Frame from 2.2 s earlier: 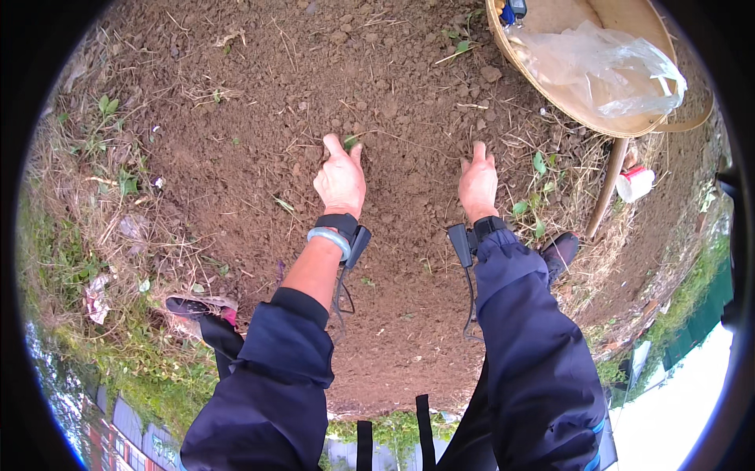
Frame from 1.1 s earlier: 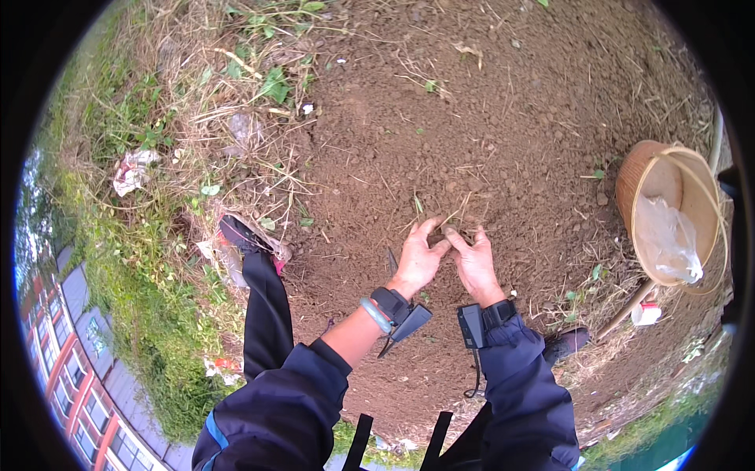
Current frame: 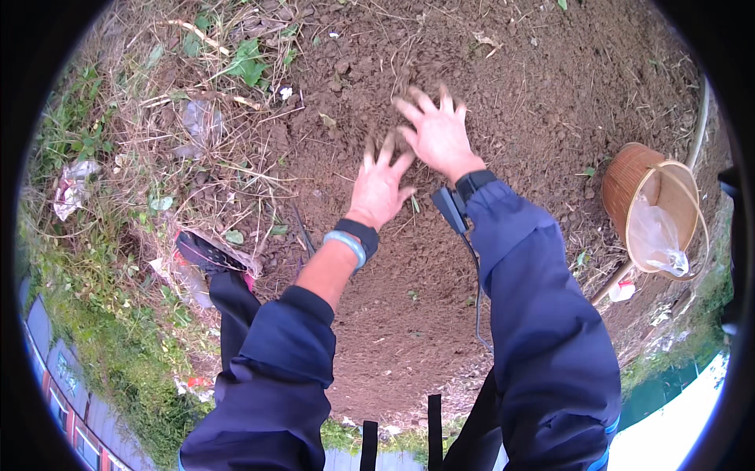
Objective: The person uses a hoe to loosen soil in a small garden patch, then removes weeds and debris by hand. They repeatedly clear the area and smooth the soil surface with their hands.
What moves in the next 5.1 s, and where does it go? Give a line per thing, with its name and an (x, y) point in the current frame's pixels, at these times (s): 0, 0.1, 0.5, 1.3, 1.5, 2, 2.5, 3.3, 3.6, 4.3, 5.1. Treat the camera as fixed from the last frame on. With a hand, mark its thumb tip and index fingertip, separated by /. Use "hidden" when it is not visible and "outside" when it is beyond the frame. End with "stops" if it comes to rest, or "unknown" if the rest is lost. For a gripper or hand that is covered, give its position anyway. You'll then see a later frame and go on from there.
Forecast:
bunch of dry stems and green leaves: hidden hidden hidden hidden hidden hidden hidden hidden hidden (526, 195) (430, 169)
left hand: (408, 188)/(412, 149) (397, 224)/(412, 194) (428, 149)/(407, 101) (407, 204)/(391, 150) (427, 177)/(416, 133) (453, 168)/(429, 116) (354, 192)/(355, 168) (361, 163)/(349, 140) (416, 202)/(419, 183) (504, 194)/(510, 185) (423, 160)/(414, 133)
right hand: (410, 131)/(407, 100) (427, 181)/(419, 153) (443, 152)/(462, 120) (479, 201)/(488, 168) (446, 200)/(458, 165) (506, 174)/(531, 138) (516, 210)/(514, 190) (517, 212)/(527, 198) (509, 204)/(516, 187) (533, 226)/(541, 214) (507, 190)/(529, 168)

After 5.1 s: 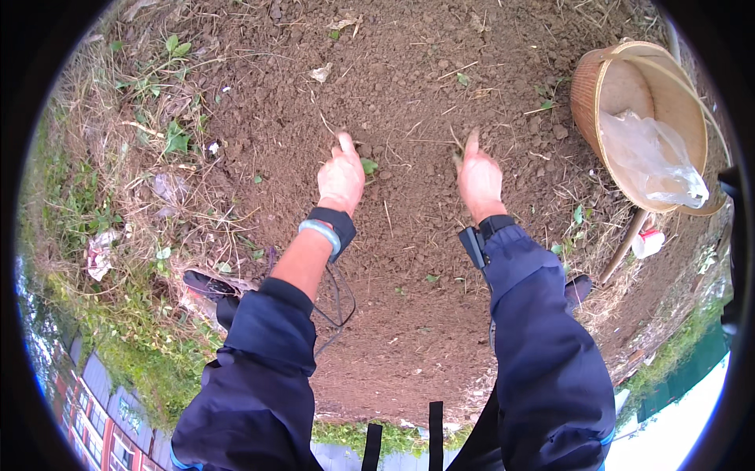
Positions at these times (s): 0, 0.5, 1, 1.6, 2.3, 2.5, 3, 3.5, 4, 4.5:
bunch of dry stems and green leaves: (365, 165) (311, 87) (381, 172) (379, 179) (335, 181) (281, 122) (283, 53) (365, 133) (274, 213) hidden
handful of straw and weed scraps: hidden hidden (432, 97) (536, 109) (499, 35) (469, 40) (486, 65) (401, 148) hidden hidden
left hand: (353, 159)/(337, 136) (326, 88)/(315, 107) (372, 168)/(380, 162) (397, 178)/(375, 160) (344, 169)/(334, 185) (281, 120)/(281, 108) (284, 33)/(266, 30) (360, 128)/(368, 130) (276, 199)/(271, 194) (145, 150)/(126, 152)
right hand: (460, 158)/(476, 127) (469, 95)/(444, 61) (446, 106)/(432, 74) (543, 134)/(543, 104) (498, 42)/(499, 24) (478, 48)/(472, 29) (485, 69)/(500, 60) (398, 156)/(399, 151) (311, 180)/(254, 206) (338, 122)/(341, 71)

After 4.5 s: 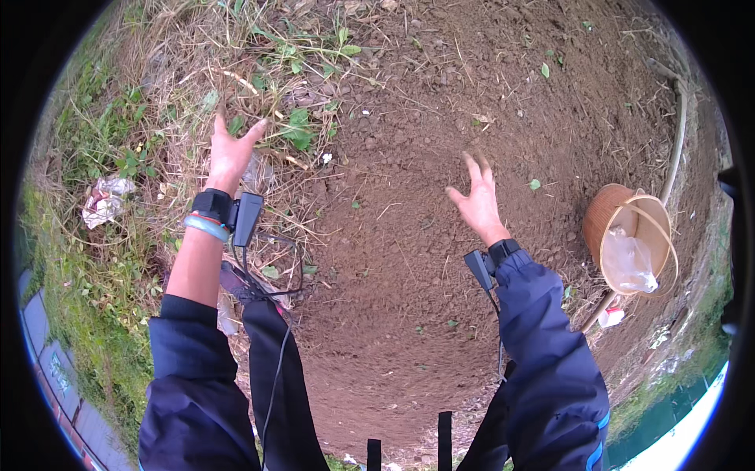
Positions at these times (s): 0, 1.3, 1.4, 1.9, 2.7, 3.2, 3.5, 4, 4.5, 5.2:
small tuft of dry grass: hidden (369, 247) (307, 182) hidden hidden hidden hidden hidden hidden hidden
left hand: (263, 120)/(226, 106) (372, 258)/(371, 246) (322, 193)/(316, 177) (439, 229)/(445, 201) (435, 222)/(430, 210) (432, 221)/(428, 209) (438, 237)/(434, 230) (461, 350)/(454, 345) (528, 448)/(515, 459) unknown
right hand: (450, 189)/(467, 152) (409, 309)/(402, 280) (453, 297)/(441, 279) (446, 269)/(444, 252) (503, 270)/(502, 265) (485, 278)/(489, 274) (476, 273)/(476, 276) (463, 334)/(463, 329) (578, 442)/(584, 435) (595, 465)/(603, 459)

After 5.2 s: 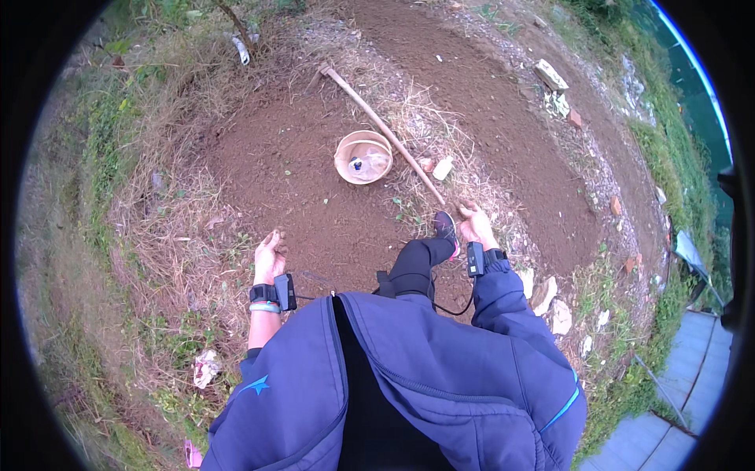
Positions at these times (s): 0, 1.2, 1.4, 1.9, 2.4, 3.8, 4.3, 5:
left hand: (275, 231)/(278, 228) (246, 228)/(255, 245) (240, 233)/(252, 247) (245, 215)/(260, 207) (230, 228)/(239, 209) (239, 231)/(242, 225) (253, 223)/(255, 233) (237, 221)/(262, 213)
right hand: (461, 206)/(461, 199) (266, 188)/(273, 202) (252, 215)/(264, 213) (252, 207)/(248, 224) (235, 235)/(229, 215) (270, 201)/(273, 203) (280, 228)/(283, 207) (270, 234)/(272, 217)

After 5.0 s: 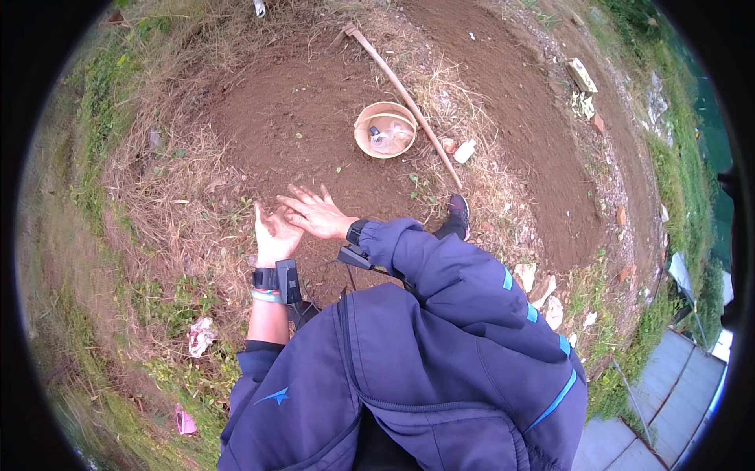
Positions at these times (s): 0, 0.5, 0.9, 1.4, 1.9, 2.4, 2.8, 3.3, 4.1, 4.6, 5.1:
woven basket with handle: (386, 130) (386, 130) (386, 130) (386, 130) (386, 130) (386, 130) (386, 130) (388, 121) (432, 69) (436, 59) (436, 59)
left hand: (253, 203)/(281, 192) (297, 182)/(314, 179) (347, 147)/(351, 149) (359, 156)/(373, 163) (381, 119)/(373, 120) (373, 181)/(366, 189) (390, 176)/(387, 175) (386, 127)/(378, 130) (449, 76)/(438, 73) (425, 141)/(422, 143) (438, 171)/(435, 172)
right hand: (292, 220)/(292, 198) (376, 190)/(379, 196) (467, 150)/(466, 151) (502, 118)/(503, 126) (504, 84)/(504, 89) (491, 86)/(490, 88) (446, 112)/(448, 116) (407, 135)/(414, 137) (457, 97)/(458, 105) (459, 94)/(452, 104) (460, 141)/(458, 147)

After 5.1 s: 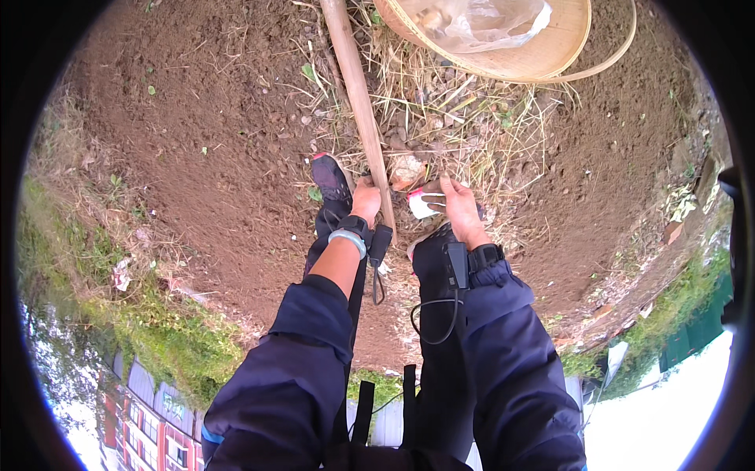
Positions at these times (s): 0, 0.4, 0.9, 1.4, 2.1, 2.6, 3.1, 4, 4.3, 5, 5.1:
long wooden-handled hoe: (354, 82) (359, 70) (340, 16) (60, 145) hidden hidden hidden hidden hidden hidden hidden
left hand: (378, 188)/(377, 179) (401, 222)/(394, 207) (380, 374)/(397, 326) outside unknown
right hand: (441, 175)/(429, 184) (407, 230)/(419, 217) (398, 347)/(393, 313) (182, 467)/(199, 422) unknown

